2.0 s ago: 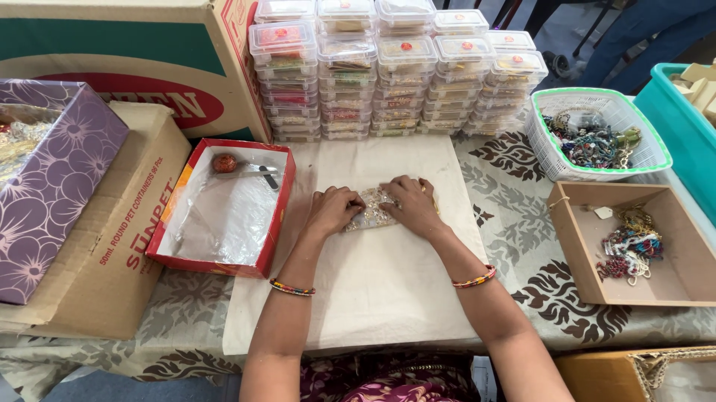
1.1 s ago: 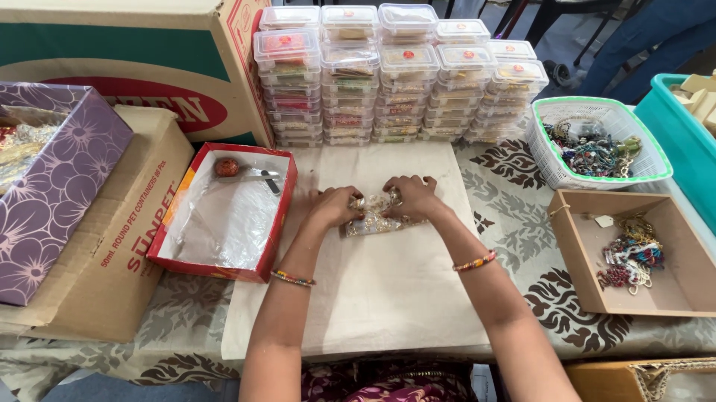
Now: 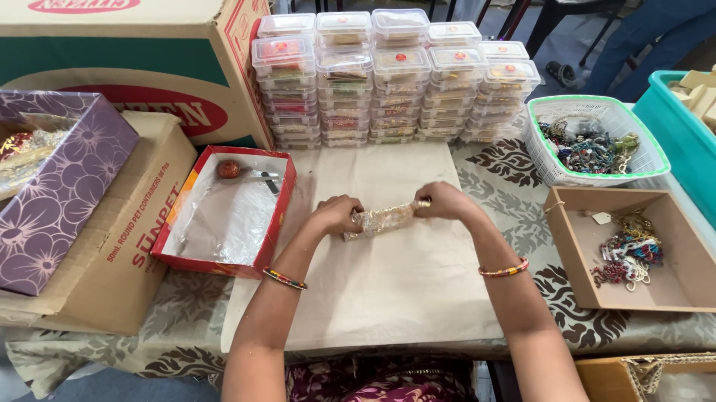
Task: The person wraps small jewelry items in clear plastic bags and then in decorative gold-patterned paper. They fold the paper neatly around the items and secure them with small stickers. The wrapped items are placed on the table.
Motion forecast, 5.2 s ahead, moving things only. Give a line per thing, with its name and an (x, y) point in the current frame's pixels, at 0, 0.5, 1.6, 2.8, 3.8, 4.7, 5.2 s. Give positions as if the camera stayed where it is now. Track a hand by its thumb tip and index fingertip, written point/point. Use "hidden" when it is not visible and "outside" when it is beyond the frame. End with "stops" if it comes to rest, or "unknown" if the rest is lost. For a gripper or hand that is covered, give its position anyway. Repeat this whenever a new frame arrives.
gold-patterned folded packet: (384, 219) (386, 174) (373, 219) (377, 192) (377, 195) (386, 214) (379, 217)
left hand: (359, 232)/(359, 214) (383, 202)/(378, 188) (370, 208)/(370, 202) (372, 194)/(369, 191) (355, 182)/(380, 192) (377, 217)/(382, 206) (372, 212)/(368, 200)
right hand: (415, 215)/(416, 204) (397, 155)/(400, 144) (375, 219)/(376, 205) (385, 205)/(395, 189) (379, 211)/(377, 202) (394, 196)/(394, 187) (387, 209)/(386, 201)

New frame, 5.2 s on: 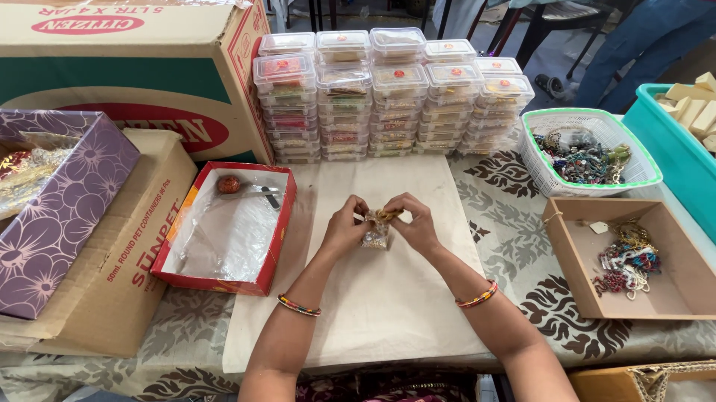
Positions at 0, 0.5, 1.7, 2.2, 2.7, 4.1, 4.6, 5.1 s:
gold-patterned folded packet: (378, 227) (364, 216) (352, 198) (351, 200) (351, 204) (378, 200) (358, 222) (362, 222)
left hand: (371, 222)/(367, 210) (358, 208)/(365, 209) (346, 202)/(338, 184) (345, 203)/(346, 190) (346, 206)/(345, 191) (347, 205)/(343, 189) (340, 200)/(341, 192) (357, 217)/(349, 213)

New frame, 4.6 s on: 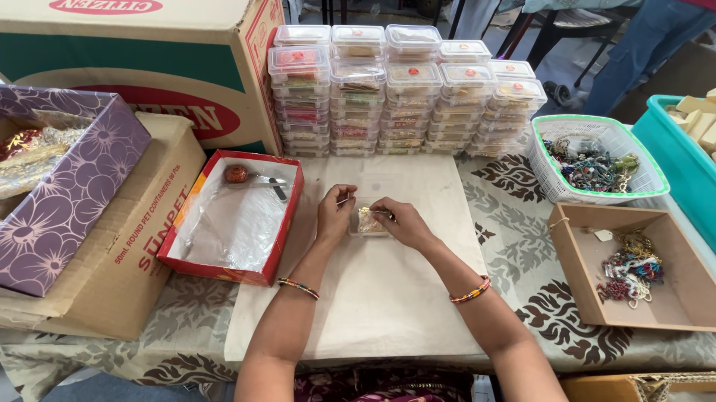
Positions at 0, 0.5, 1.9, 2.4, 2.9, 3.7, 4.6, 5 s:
clear plastic box with lid: (371, 222) (375, 224) (383, 229) (379, 228) (381, 225) (379, 212) (378, 206) (446, 98)
left hand: (353, 198)/(354, 190) (369, 215)/(361, 210) (371, 232)/(365, 217) (373, 229)/(368, 215) (375, 232)/(374, 185) (367, 217)/(367, 200) (371, 213)/(364, 195) (363, 200)/(347, 173)
right hand: (374, 215)/(374, 207) (379, 213)/(376, 209) (388, 223)/(398, 215) (382, 234)/(387, 224) (384, 229)/(396, 181) (392, 225)/(395, 197) (396, 211)/(395, 196) (452, 121)/(461, 103)

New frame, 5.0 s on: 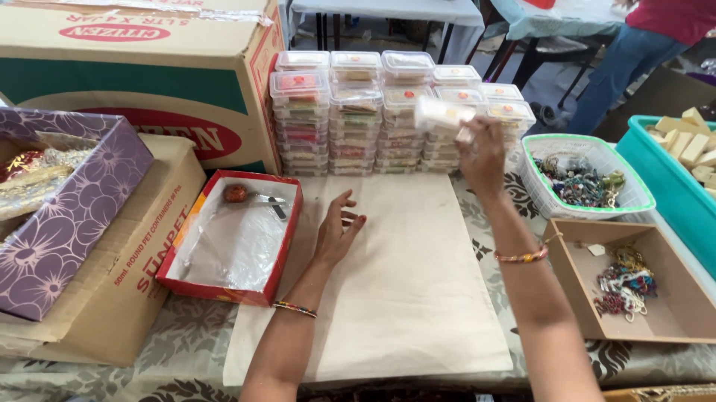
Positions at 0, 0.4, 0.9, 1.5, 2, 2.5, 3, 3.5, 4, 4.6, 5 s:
clear plastic box with lid: (444, 118) (378, 80) (359, 82) stops
white bead necklace: (633, 304) (633, 304) (633, 304) (633, 304) (633, 304) (620, 285) (646, 244) (690, 211) (448, 217) (352, 201) (373, 217)
left hand: (365, 217)/(349, 191) (375, 220)/(367, 200) (375, 221)/(370, 208) (368, 228)/(367, 217) (363, 229)/(362, 223) (363, 229)/(362, 224) (364, 231)/(362, 225) (368, 231)/(366, 227) (438, 222)/(435, 209) (348, 208)/(353, 193) (374, 216)/(376, 210)
right hand: (450, 140)/(458, 123) (394, 97)/(392, 78) (376, 100)/(377, 76) (630, 280)/(627, 265) (631, 265)/(633, 256) (627, 282)/(623, 270) (665, 223)/(668, 218) (709, 168)/(714, 166) (462, 196)/(460, 190) (397, 273)/(392, 267) (484, 218)/(497, 191)

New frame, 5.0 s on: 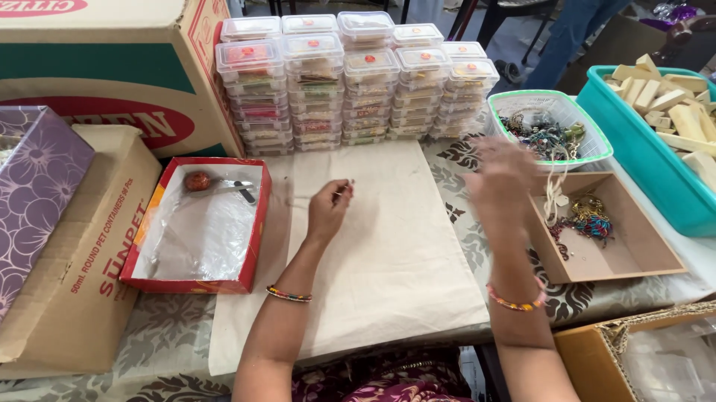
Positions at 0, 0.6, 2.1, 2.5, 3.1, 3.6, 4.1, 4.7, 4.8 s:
white bead necklace: (346, 190) (352, 205) (344, 177) (348, 193) (351, 193) (349, 191) (363, 194) (374, 180) (385, 172)
white bead necklace: (554, 199) (563, 211) stops
small clear plastic bag: hidden hidden hidden hidden hidden hidden (214, 221) (332, 166) (365, 173)
left hand: (348, 189)/(349, 182) (332, 182)/(338, 189) (344, 190)/(348, 172) (350, 200)/(350, 193) (348, 195)/(349, 194) (338, 191)/(335, 183) (231, 256)/(221, 219) (316, 174)/(323, 174) (342, 184)/(349, 179)
right hand: (457, 181)/(469, 152) (361, 179)/(363, 178) (351, 193)/(353, 183) (354, 195)/(356, 189) (353, 202)/(351, 188) (355, 189)/(356, 182) (359, 194)/(360, 187) (371, 178)/(373, 172) (380, 172)/(382, 166)

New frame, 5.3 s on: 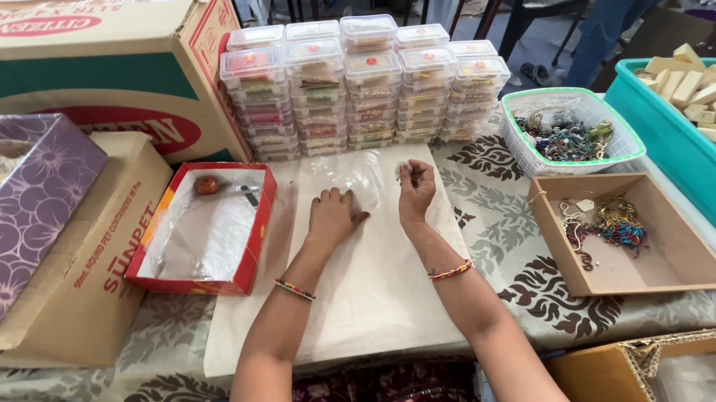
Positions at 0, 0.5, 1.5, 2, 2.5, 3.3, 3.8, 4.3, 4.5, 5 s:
white bead necklace: (402, 171) (376, 189) (377, 184) (357, 203) (352, 206) (365, 185) (370, 196) (349, 191) (349, 195) (339, 202)
small clear plastic bag: (347, 179) (350, 180) (340, 183) (333, 187) (334, 183) (363, 170) (367, 170) (351, 148) (338, 145) (340, 150)
left hand: (371, 222)/(353, 193) (356, 210)/(344, 203) (348, 212)/(341, 206) (349, 210)/(350, 205) (349, 210)/(354, 193) (339, 184)/(304, 159) (350, 205)/(360, 192) (334, 196)/(344, 187) (328, 197)/(343, 184) (342, 201)/(344, 191)
right hand: (403, 165)/(409, 162) (374, 185)/(378, 179) (370, 187)/(373, 180) (359, 199)/(357, 193) (357, 204)/(360, 196) (366, 170)/(369, 168) (362, 164)/(367, 162) (354, 174)/(361, 166) (351, 166)/(360, 162) (357, 164)/(366, 159)

